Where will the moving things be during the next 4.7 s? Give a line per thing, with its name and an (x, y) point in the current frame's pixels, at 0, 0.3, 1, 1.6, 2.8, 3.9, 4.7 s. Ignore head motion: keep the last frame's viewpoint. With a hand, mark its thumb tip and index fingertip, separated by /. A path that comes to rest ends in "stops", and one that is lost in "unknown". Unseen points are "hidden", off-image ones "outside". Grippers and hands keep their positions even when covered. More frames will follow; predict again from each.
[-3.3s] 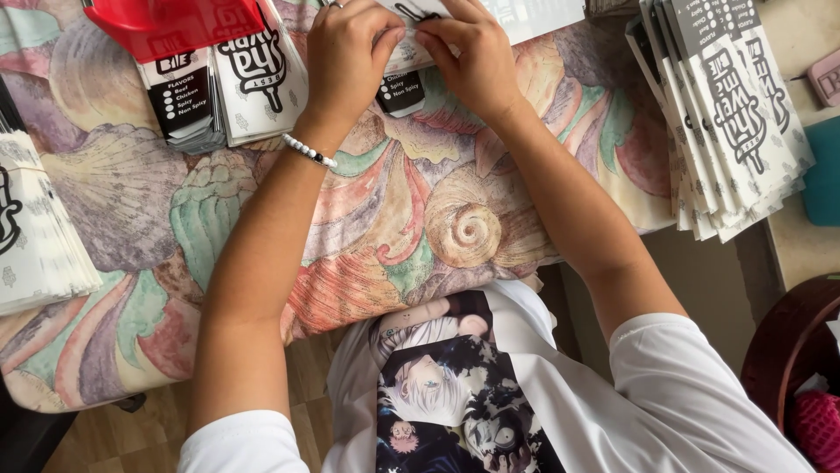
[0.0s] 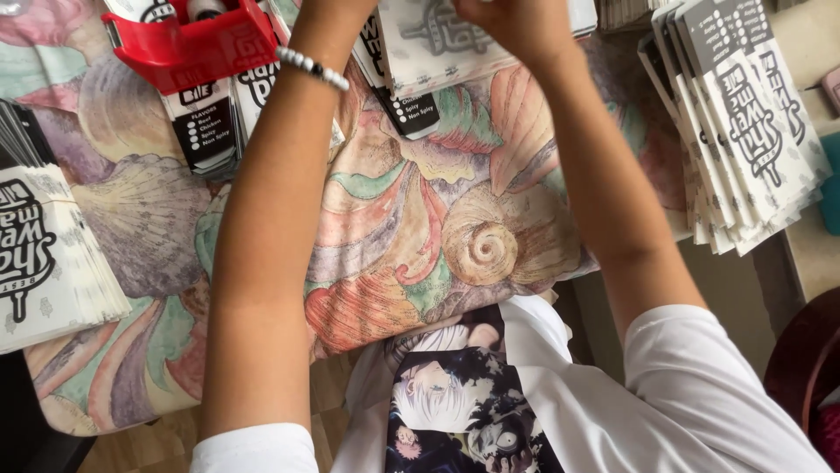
white printed shawarma wrapper sheet: hidden (506, 20) (494, 98) (464, 109) (467, 115) (467, 124) (474, 123)

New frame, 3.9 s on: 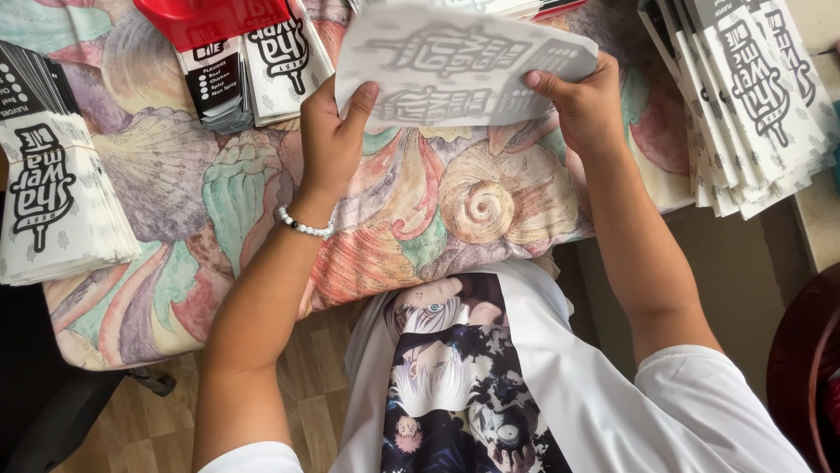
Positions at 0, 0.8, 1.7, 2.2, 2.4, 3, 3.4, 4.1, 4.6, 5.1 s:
white printed shawarma wrapper sheet: (459, 71) (466, 69) (456, 108) (465, 184) (467, 186) (466, 186) (469, 183) (464, 189) stops
left hand: (373, 85)/(381, 77) (389, 102)/(390, 84) (394, 154)/(406, 141) (386, 114)/(389, 103) (397, 118)/(404, 109) (382, 106)/(383, 118) (370, 108)/(371, 124) (399, 121)/(390, 126) (394, 125)/(392, 124) (381, 132)/(401, 112)
right hand: (526, 77)/(533, 50) (554, 64)/(567, 12) (498, 28)/(493, 39) (450, 110)/(450, 113) (451, 109)/(449, 115) (464, 112)/(463, 115) (483, 118)/(463, 120) (475, 124)/(437, 124) (471, 123)/(419, 122) (470, 122)/(419, 122)

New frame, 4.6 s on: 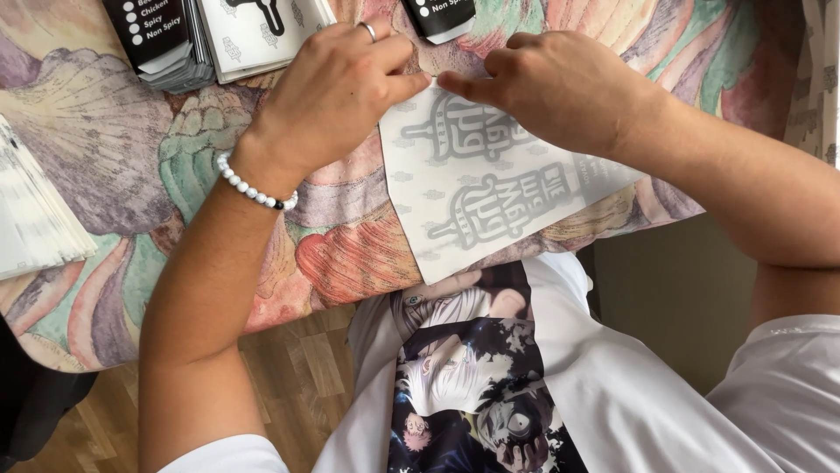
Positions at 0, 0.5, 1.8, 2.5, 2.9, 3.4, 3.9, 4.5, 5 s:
white printed shawarma wrapper sheet: (501, 171) (503, 173) (508, 164) (517, 162) (502, 166) (504, 155) (496, 160) (506, 149) (550, 123)
left hand: (415, 84)/(411, 83) (400, 98)/(428, 70) (398, 119)/(466, 76) (423, 116)/(485, 77) (428, 108)/(483, 71) (413, 105)/(470, 70) (421, 105)/(471, 71) (524, 113)/(519, 60) (549, 68)/(538, 63)
right hand: (515, 80)/(446, 77) (514, 80)/(446, 75) (616, 89)/(546, 74) (647, 97)/(621, 84) (557, 83)/(525, 66) (636, 104)/(614, 75) (576, 103)/(560, 87) (673, 76)/(666, 53) (790, 81)/outside

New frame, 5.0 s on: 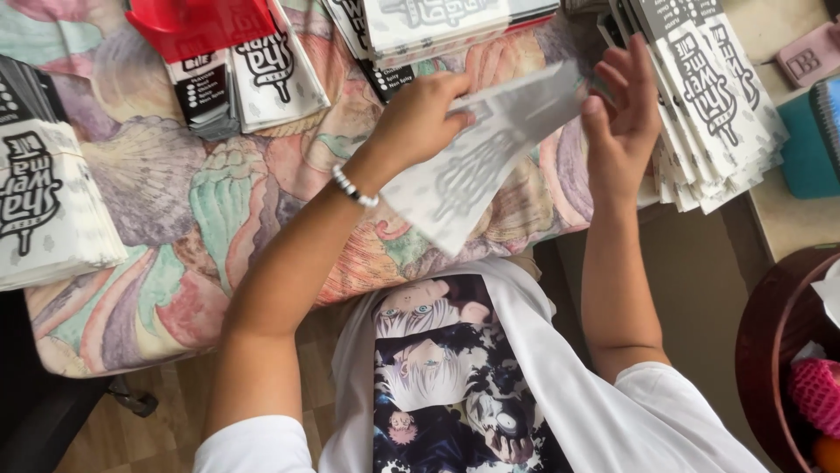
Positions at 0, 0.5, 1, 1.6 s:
white printed shawarma wrapper sheet: (475, 155) (456, 71) (455, 80) (499, 148)
left hand: (469, 118)/(459, 114) (404, 87)/(410, 78) (399, 91)/(406, 77) (383, 117)/(373, 97)
right hand: (593, 100)/(630, 43) (491, 84)/(503, 58) (481, 90)/(496, 70) (473, 114)/(483, 100)

